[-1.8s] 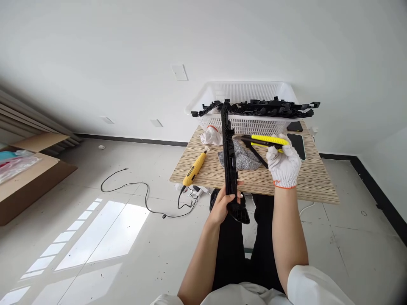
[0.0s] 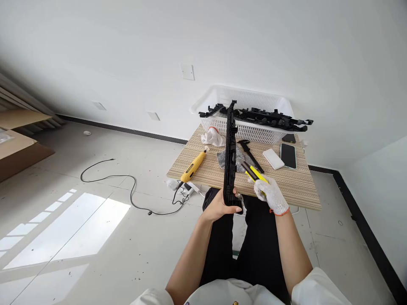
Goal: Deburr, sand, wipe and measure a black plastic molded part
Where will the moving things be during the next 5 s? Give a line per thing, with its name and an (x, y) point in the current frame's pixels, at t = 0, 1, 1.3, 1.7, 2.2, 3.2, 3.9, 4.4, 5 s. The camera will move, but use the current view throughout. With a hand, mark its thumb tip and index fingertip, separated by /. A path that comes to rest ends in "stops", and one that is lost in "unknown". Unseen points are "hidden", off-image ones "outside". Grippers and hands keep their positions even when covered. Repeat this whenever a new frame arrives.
yellow and black utility knife: (256, 175) (261, 175) (258, 177) (253, 182) (249, 178) (253, 176) (253, 179) (250, 179) (246, 181)
left hand: (242, 210)/(235, 195) (240, 196)/(232, 185) (241, 195)/(235, 180) (240, 197)/(238, 182) (239, 194)/(238, 180) (235, 191)/(223, 173) (235, 191)/(225, 173) (235, 192)/(236, 181) (235, 192)/(237, 183)
right hand: (254, 179)/(250, 180) (258, 182)/(259, 188) (260, 180)/(262, 189) (260, 181)/(260, 193) (255, 173)/(255, 183) (260, 173)/(259, 185) (260, 174)/(253, 186) (256, 177)/(259, 190) (255, 178)/(259, 191)

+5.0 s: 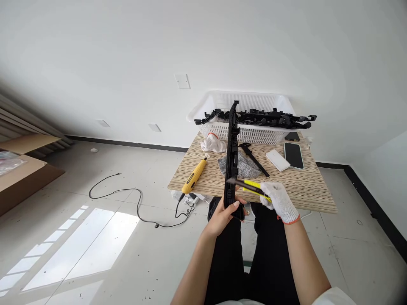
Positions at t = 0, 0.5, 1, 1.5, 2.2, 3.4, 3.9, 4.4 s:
yellow and black utility knife: (251, 187) (253, 181) (253, 181) (255, 179) (254, 184) (252, 193) (259, 182) (261, 183)
right hand: (259, 183)/(265, 197) (261, 180)/(265, 195) (262, 180)/(266, 195) (263, 180)/(266, 194) (263, 181)/(267, 195) (260, 185)/(266, 198) (267, 177)/(265, 192) (267, 178)/(270, 196)

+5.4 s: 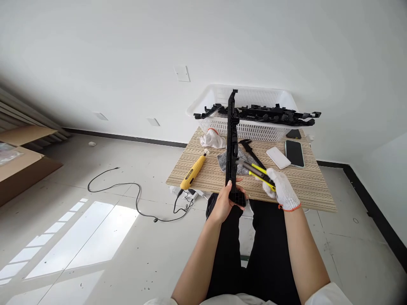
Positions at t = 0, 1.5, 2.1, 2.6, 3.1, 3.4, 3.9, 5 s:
long black plastic molded part: (231, 146) (238, 152) (240, 150) (239, 161) (237, 159) (236, 159) (240, 157) (240, 157)
yellow and black utility knife: (258, 172) (267, 163) (264, 165) (265, 180) (273, 173) (272, 173) (264, 174) (264, 170)
left hand: (232, 181)/(242, 180) (238, 184)/(247, 183) (241, 183)/(246, 188) (239, 192)/(245, 191) (236, 191)/(241, 188) (237, 191)/(243, 193) (237, 191)/(240, 194) (236, 189)/(245, 188)
right hand: (265, 168)/(261, 182) (275, 162)/(263, 171) (272, 163)/(261, 170) (276, 174)/(264, 181) (278, 170)/(264, 175) (283, 170)/(267, 176) (275, 171)/(262, 177) (274, 166)/(263, 173)

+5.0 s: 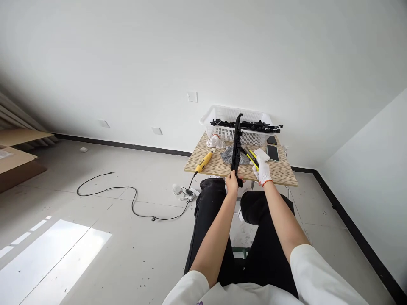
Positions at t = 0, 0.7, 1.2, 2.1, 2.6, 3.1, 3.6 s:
yellow and black utility knife: (252, 158) (253, 149) (251, 151) (248, 154) stops
left hand: (235, 170)/(240, 171) (233, 171)/(238, 172) (233, 170)/(238, 172) (233, 170)/(237, 172) (236, 170)/(238, 173) (244, 168)/(242, 168) (240, 164)/(237, 164)

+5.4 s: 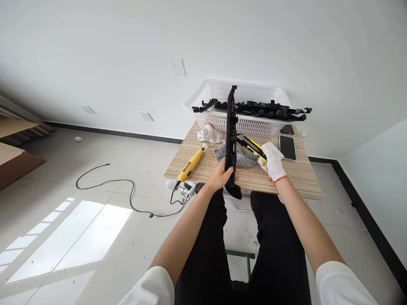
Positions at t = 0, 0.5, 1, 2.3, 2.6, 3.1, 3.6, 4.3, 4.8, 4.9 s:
long black plastic molded part: (231, 140) (233, 137) (232, 138) (226, 142) (225, 146) (226, 145) (228, 145) (230, 145) (230, 147) (230, 143)
yellow and black utility knife: (254, 149) (252, 151) (253, 149) (249, 149) (248, 150) (254, 144) (265, 138) (261, 138) (253, 148) (255, 141)
left hand: (236, 167)/(233, 164) (236, 160)/(232, 164) (237, 161)/(232, 161) (231, 163)/(230, 165) (230, 162)/(230, 166) (231, 161)/(229, 164) (233, 157)/(231, 163) stops
right hand: (261, 144)/(256, 153) (259, 145)/(257, 152) (262, 143)/(257, 152) (254, 144)/(256, 156) (253, 146)/(256, 155) (259, 140)/(258, 149) (264, 140)/(259, 148) (261, 143)/(260, 149) (254, 148)/(256, 152) (255, 147)/(257, 152)

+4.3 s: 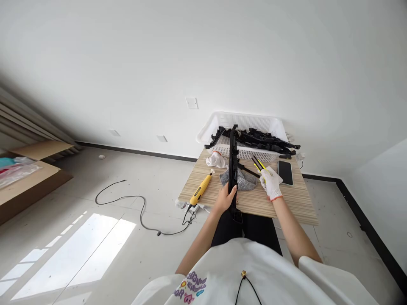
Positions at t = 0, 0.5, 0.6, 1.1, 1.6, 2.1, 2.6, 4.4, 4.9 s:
yellow and black utility knife: (259, 167) (253, 175) (255, 169) (255, 172) (256, 170) (254, 171) (249, 182) (244, 181) (238, 180)
right hand: (259, 172)/(259, 177) (254, 176)/(256, 179) (254, 175)/(256, 179) (254, 176)/(256, 180) (255, 175)/(255, 179) (254, 177)/(254, 178) (249, 184)/(252, 176) (248, 176)/(250, 168) (243, 177)/(246, 169)

